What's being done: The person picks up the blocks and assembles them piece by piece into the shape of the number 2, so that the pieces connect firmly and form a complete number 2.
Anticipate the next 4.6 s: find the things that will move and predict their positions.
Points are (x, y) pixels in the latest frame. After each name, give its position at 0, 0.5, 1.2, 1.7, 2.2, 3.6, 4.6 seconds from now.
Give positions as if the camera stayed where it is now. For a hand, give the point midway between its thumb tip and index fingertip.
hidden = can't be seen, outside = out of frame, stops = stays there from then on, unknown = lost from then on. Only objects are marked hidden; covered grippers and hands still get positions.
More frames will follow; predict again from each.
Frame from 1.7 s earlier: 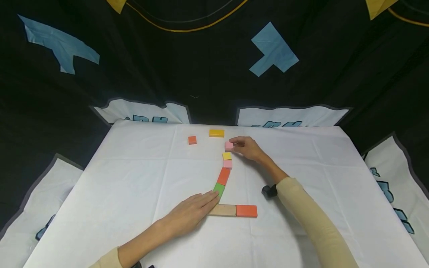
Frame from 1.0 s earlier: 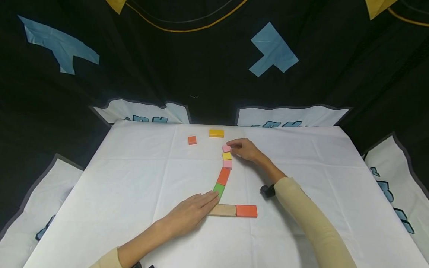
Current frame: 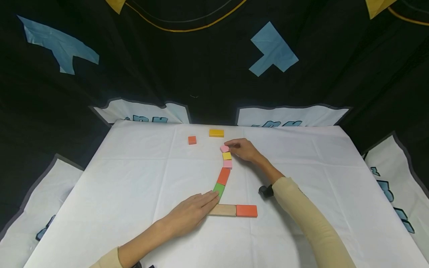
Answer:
right hand: (222, 146) (222, 144) (221, 150) (217, 157) unknown

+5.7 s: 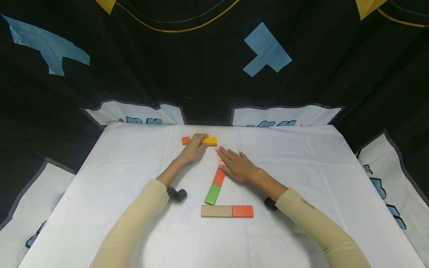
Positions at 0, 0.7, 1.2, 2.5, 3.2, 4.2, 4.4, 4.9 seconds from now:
small red-orange cube block: (186, 141) (186, 141) (186, 141) (186, 140) (187, 141) (194, 145) stops
left hand: (202, 139) (202, 143) (202, 144) (182, 137) (183, 140) (191, 144) stops

